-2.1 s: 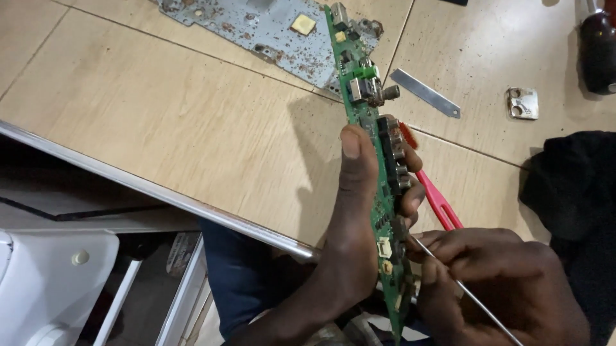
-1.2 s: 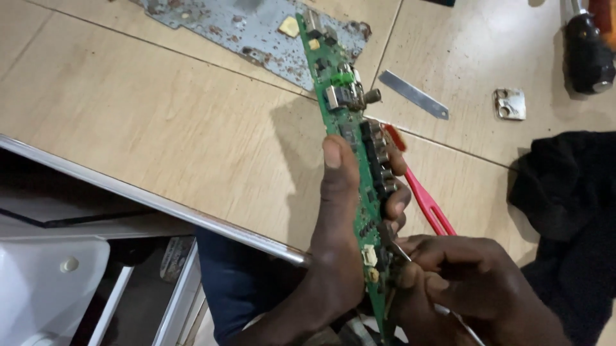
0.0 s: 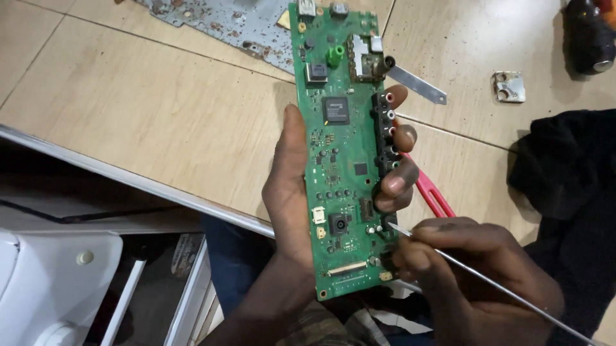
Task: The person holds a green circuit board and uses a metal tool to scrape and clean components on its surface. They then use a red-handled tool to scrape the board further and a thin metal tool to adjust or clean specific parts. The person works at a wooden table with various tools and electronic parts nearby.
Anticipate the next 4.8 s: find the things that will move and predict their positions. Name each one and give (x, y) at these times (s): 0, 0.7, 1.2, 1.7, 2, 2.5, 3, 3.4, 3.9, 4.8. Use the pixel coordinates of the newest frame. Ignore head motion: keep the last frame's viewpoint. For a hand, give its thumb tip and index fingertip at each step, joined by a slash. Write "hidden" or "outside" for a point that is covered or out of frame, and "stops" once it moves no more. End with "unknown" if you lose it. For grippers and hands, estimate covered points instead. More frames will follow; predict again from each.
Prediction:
green circuit board: (345, 154) (342, 153) (341, 153) (403, 131) (447, 120) (439, 136) (437, 137) (443, 138) (442, 139) (434, 134)
thin metal needle tool: (486, 281) (455, 286) (453, 282) (545, 274) (586, 236) (549, 235) (534, 231) (543, 202) (557, 167) (563, 148)
left hand: (291, 111)/(400, 92) (290, 112)/(403, 89) (293, 113)/(401, 93) (361, 79)/(462, 96) (493, 71)/(440, 73) (472, 105)/(443, 77) (460, 117)/(407, 65) (463, 116)/(460, 106) (468, 115)/(455, 98) (467, 117)/(395, 68)
right hand: (410, 243)/(423, 236) (404, 258)/(415, 277) (414, 261)/(416, 251) (467, 207)/(510, 243) (474, 173)/(512, 200) (459, 181)/(493, 208) (455, 183)/(492, 210) (488, 179)/(518, 192) (472, 161)/(486, 160) (470, 166)/(472, 173)

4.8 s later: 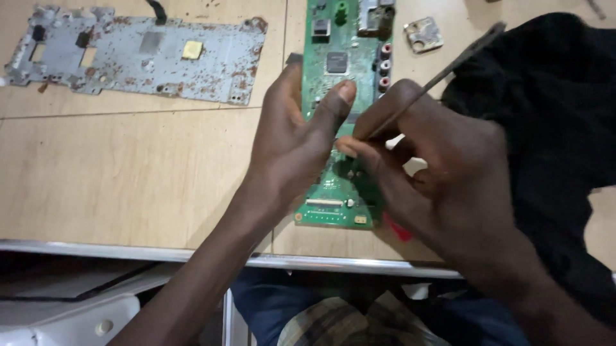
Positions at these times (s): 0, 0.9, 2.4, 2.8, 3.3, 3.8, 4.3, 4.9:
thin metal needle tool: (424, 91) (424, 102) (487, 84) (462, 162) (428, 102) (443, 96) (466, 159) (461, 100)
left hand: (346, 87)/(293, 58) (346, 86)/(295, 57) (358, 84)/(338, 60) (350, 88)/(291, 62) (348, 87)/(306, 56) (349, 88)/(289, 55) (345, 81)/(302, 52) (349, 83)/(311, 56)
right hand: (347, 139)/(353, 145) (357, 138)/(358, 151) (372, 135)/(375, 138) (363, 151)/(368, 160) (359, 151)/(369, 152) (350, 144)/(369, 151) (357, 149)/(374, 164) (370, 148)/(378, 163)

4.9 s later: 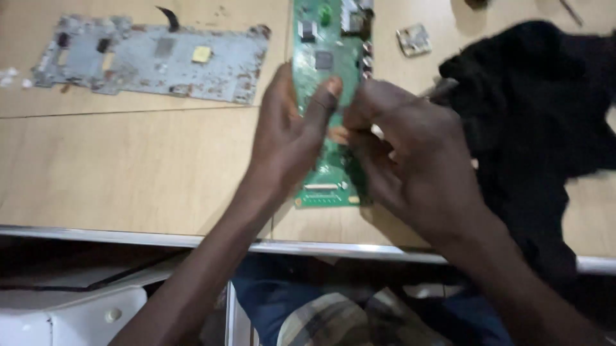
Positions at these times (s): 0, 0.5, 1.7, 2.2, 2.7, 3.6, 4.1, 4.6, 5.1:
green circuit board: (331, 101) (327, 101) (307, 96) (275, 63) outside outside outside (296, 6) (301, 10)
thin metal needle tool: (428, 96) (440, 93) (534, 104) (447, 49) (425, 64) (474, 52) (485, 109) (412, 40) (406, 42)
left hand: (334, 82)/(302, 59) (326, 80)/(301, 55) (312, 71)/(321, 64) (255, 37)/(265, 24) outside outside outside outside outside
right hand: (352, 140)/(358, 152) (347, 154)/(355, 153) (427, 90)/(450, 111) (406, 116)/(440, 132) (401, 121)/(435, 140) (412, 108)/(435, 135) (388, 87)/(391, 86) (331, 44)/(344, 39) (329, 48)/(352, 42)

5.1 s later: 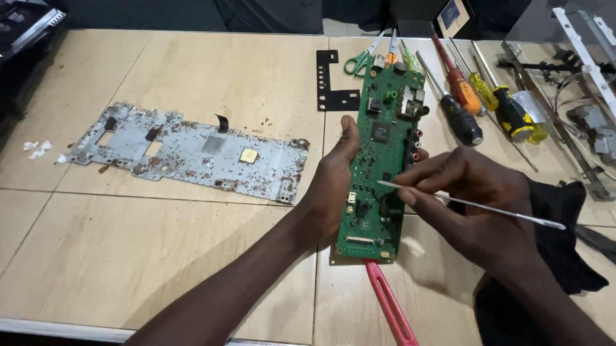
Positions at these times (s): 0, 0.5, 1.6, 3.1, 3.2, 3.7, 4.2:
green circuit board: (381, 161) (374, 150) (388, 167) (385, 170) (384, 171) (377, 161) (377, 162)
thin metal needle tool: (470, 203) (499, 146) (467, 132) (461, 146) (452, 158) (432, 178) (434, 196)
left hand: (346, 113)/(406, 128) (337, 104)/(412, 120) (385, 147)/(400, 145) (387, 146)/(401, 130) (378, 139)/(395, 128) (352, 121)/(363, 116) (350, 126)/(359, 119)
right hand: (404, 192)/(425, 193) (485, 180)/(470, 183) (419, 131)/(442, 129) (405, 136)/(427, 144) (404, 136)/(423, 143) (387, 181)/(408, 178) (394, 200)/(381, 203)

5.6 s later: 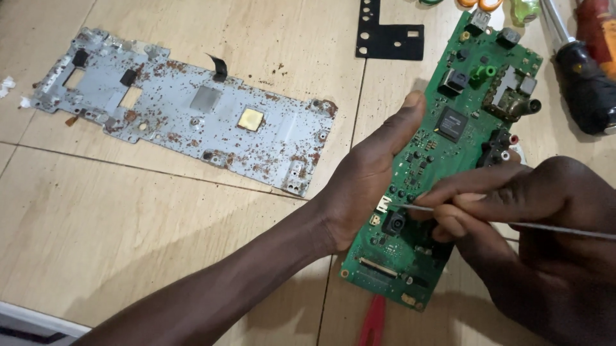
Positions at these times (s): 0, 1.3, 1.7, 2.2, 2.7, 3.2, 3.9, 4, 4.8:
green circuit board: (441, 161) (442, 162) (442, 162) (442, 162) (444, 159) (454, 162) (441, 161) (444, 166) (451, 167)
thin metal needle tool: (520, 224) (517, 232) (516, 231) (516, 227) (520, 222) (461, 214) (408, 208) (409, 210) (506, 270)
left hand: (411, 104)/(426, 88) (410, 111)/(424, 87) (408, 109)/(426, 86) (410, 110)/(426, 86) (413, 107)/(428, 86) (426, 97)/(447, 103) (416, 93)/(439, 85) (416, 97)/(439, 88) (422, 103)/(437, 91)
right hand: (442, 199)/(425, 203) (447, 209)/(451, 201) (446, 205)/(446, 204) (445, 198)/(439, 209) (441, 194)/(433, 202) (463, 222)/(461, 186) (434, 225)/(425, 204) (436, 227)/(427, 204) (418, 232)/(452, 265)

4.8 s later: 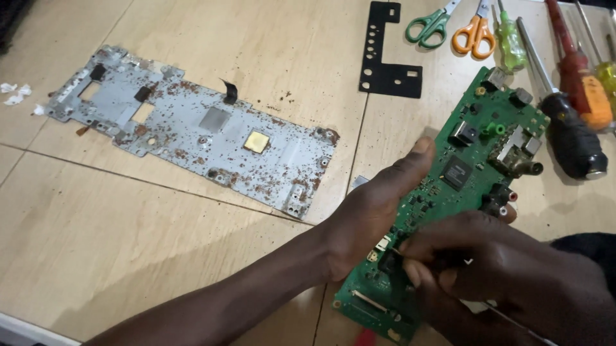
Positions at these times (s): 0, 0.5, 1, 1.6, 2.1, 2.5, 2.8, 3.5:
green circuit board: (443, 204) (438, 204) (438, 203) (437, 203) (438, 203) (436, 205) (426, 203) (426, 202)
thin metal needle tool: (493, 309) (469, 321) (465, 315) (465, 319) (468, 319) (466, 325) (470, 333) (472, 322)
left hand: (417, 146)/(431, 131) (412, 139)/(432, 127) (412, 141)/(433, 128) (412, 143)/(430, 126) (413, 142)/(430, 125) (411, 142)/(428, 127) (401, 140)/(416, 143) (401, 138)/(444, 151)
right hand: (410, 267)/(442, 302) (400, 301)/(446, 310) (395, 282)/(450, 308) (394, 285)/(445, 316) (395, 288)/(449, 318) (395, 291)/(453, 325) (412, 306)/(440, 320) (395, 277)/(424, 303)

